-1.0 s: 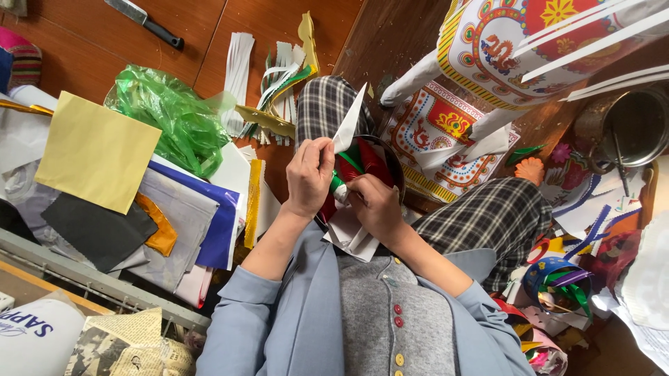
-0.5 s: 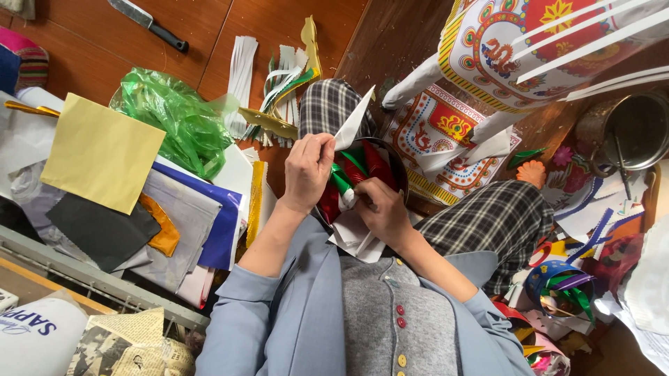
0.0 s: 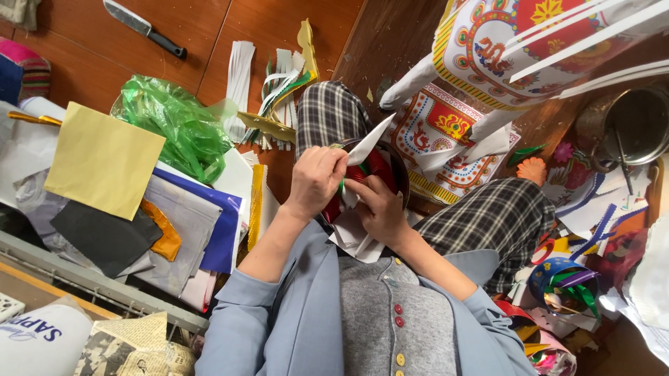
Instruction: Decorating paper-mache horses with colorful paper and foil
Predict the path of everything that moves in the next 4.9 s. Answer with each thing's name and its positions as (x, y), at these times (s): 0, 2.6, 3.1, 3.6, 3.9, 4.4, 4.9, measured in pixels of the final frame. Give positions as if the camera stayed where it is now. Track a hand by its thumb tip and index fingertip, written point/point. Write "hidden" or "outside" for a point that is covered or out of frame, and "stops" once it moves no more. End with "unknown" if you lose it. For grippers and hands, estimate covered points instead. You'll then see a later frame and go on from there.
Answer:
folded white paper ear: (369, 141) hidden (401, 131) (485, 186) (464, 171) (436, 151) (484, 156)
white paper scraps: (460, 155) (460, 155) (460, 155) (460, 155) (460, 155) (478, 129) (481, 164)
right hand: (361, 200)/(346, 184) outside (538, 338)/(544, 330) (537, 250)/(549, 244) (484, 168)/(488, 166) (479, 141)/(494, 132) (486, 171)/(501, 159)

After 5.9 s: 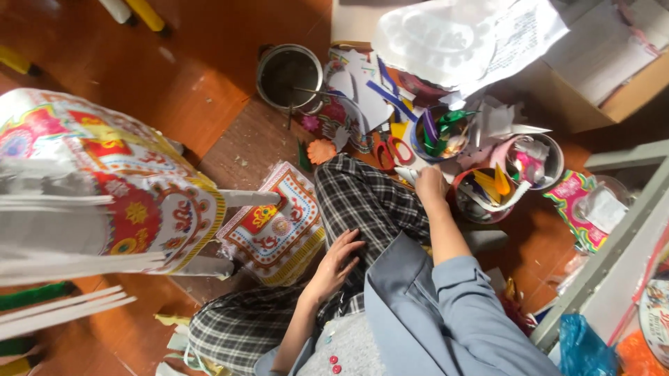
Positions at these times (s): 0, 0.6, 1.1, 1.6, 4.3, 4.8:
folded white paper ear: hidden (293, 223) (280, 251) (269, 272) hidden hidden
pink and green printed paper packet: (589, 209) (589, 209) (589, 209) (589, 209) (580, 193) (562, 205)
left hand: (359, 259)/(365, 243) (291, 243)/(292, 226) (278, 280)/(286, 273) (271, 284)/(265, 276) unknown
right hand: (417, 175)/(419, 174) (299, 240)/(295, 243) (279, 281)/(279, 276) (341, 206)/(341, 209) (571, 218)/(571, 212) (539, 223)/(544, 223)

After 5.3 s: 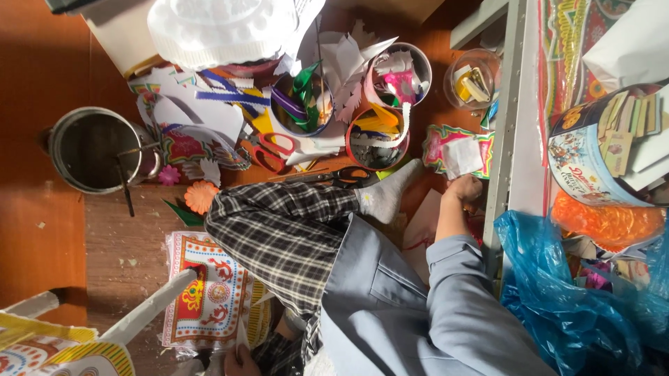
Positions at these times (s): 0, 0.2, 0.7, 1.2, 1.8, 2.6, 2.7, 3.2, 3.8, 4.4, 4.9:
folded white paper ear: (241, 334) (245, 334) (247, 337) (247, 336) hidden hidden hidden outside outside outside outside
pink and green printed paper packet: (460, 154) (465, 150) (474, 157) stops
white paper flower cutout: hidden hidden hidden hidden hidden hidden hidden hidden hidden (260, 113) (274, 96)
dark glue stick: (124, 188) (124, 188) (124, 188) (124, 188) (124, 188) (124, 188) (124, 188) (124, 188) (124, 188) (124, 188) (109, 197)
left hand: (240, 342)/(234, 343) (244, 345)/(238, 344) (244, 346)/(240, 344) (245, 346)/(240, 343) (246, 344)/(244, 342) (255, 362)/(254, 361) (246, 371)/(243, 365) outside outside outside outside
right hand: (473, 181)/(465, 176) (474, 176)/(470, 169) (427, 91)/(422, 88) (411, 79)/(409, 63) (291, 56)/(298, 36) (378, 53)/(381, 48) (385, 48)/(386, 51) (264, 174)/(267, 180) (259, 160)/(253, 157) (253, 126)/(245, 123) (164, 241)/(159, 239)

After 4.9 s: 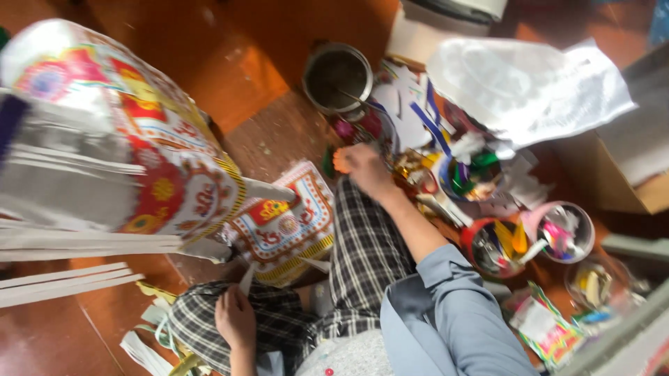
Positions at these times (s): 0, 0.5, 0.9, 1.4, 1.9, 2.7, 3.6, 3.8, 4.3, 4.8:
folded white paper ear: (247, 280) (246, 274) (248, 273) (251, 246) hidden hidden (298, 285) (288, 281) (284, 275) (284, 276)
dark glue stick: (321, 105) (313, 100) (372, 95) stops
left hand: (236, 292)/(237, 286) (236, 285)/(238, 283) (238, 283)/(238, 278) (235, 261)/(241, 256) (268, 270)/(271, 262) (274, 303)/(282, 301) (295, 299)/(295, 300) (285, 289)/(294, 286) stops
right hand: (342, 159)/(338, 155) (296, 98)/(307, 106) (294, 97)/(306, 83) (289, 203)/(272, 180) (258, 292)/(255, 292) (264, 283)/(248, 275) (354, 244)/(352, 247) (423, 200)/(424, 205) (411, 171)/(412, 179) (413, 172)/(412, 173)

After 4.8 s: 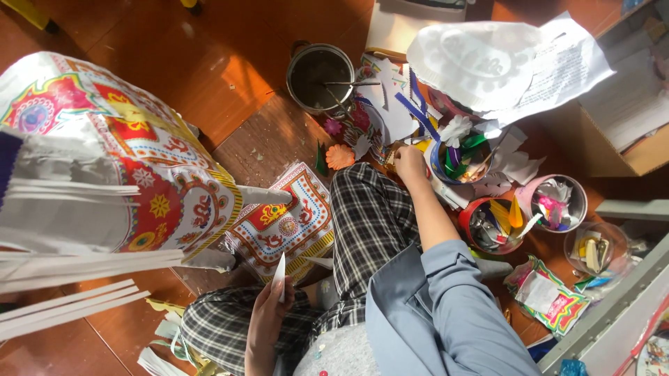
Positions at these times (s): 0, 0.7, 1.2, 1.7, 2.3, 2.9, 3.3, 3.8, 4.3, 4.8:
folded white paper ear: (279, 275) (276, 276) (277, 266) (219, 292) (244, 272) (263, 262) (255, 254) (251, 265) (259, 289) (217, 277)
small gold foil piece: hidden (399, 161) (307, 247) (257, 264) (260, 264) (285, 111) (279, 90) hidden hidden hidden
left hand: (278, 283)/(292, 278) (276, 284)/(289, 280) (278, 281)/(291, 269) (224, 302)/(233, 284) (242, 288)/(248, 274) (262, 271)/(271, 274) (254, 268)/(251, 279) (250, 276)/(257, 276) (257, 294)/(269, 293) (224, 289)/(232, 282)
right hand: (398, 159)/(397, 160) (397, 167)/(398, 158) (305, 247)/(291, 220) (260, 271)/(254, 260) (257, 273)/(251, 267) (279, 103)/(283, 111) (284, 91)/(279, 76) (262, 273)/(234, 285) (251, 307)/(244, 320) (246, 266)/(237, 262)

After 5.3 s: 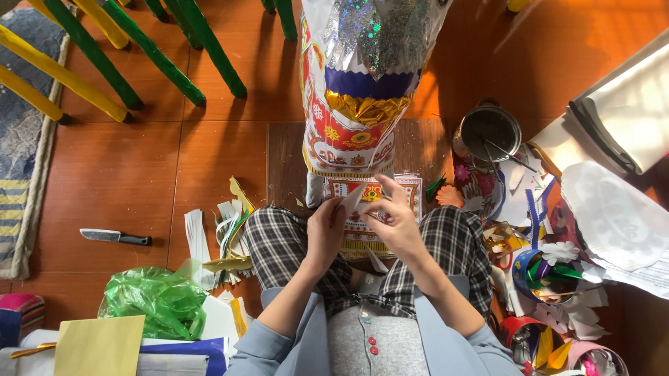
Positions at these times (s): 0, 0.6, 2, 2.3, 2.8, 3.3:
folded white paper ear: (352, 200) (351, 207) (354, 214) (354, 217) (355, 209) hidden
second white paper ear: (376, 261) (376, 261) (376, 261) (376, 261) (382, 243) (389, 222)
small gold foil piece: hidden (360, 202) (361, 211) (355, 215) (355, 207) hidden
left hand: (340, 206)/(345, 199) (353, 208)/(357, 206) (354, 217)/(358, 219) (344, 225)/(350, 221) (351, 219)/(352, 219) (369, 224)/(367, 219)
right hand: (361, 216)/(361, 213) (362, 205)/(366, 196) (368, 205)/(382, 180) (380, 208)/(377, 203) (376, 253)/(378, 252) (391, 224)/(391, 227)

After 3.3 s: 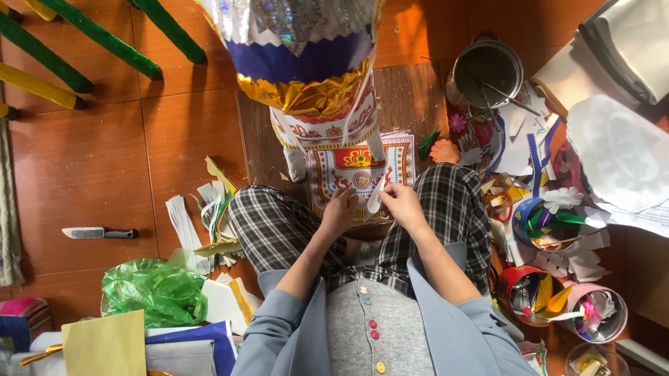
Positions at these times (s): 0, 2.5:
left hand: (357, 195)/(355, 190) (307, 200)/(302, 186)
right hand: (380, 195)/(380, 198) (406, 208)/(398, 195)

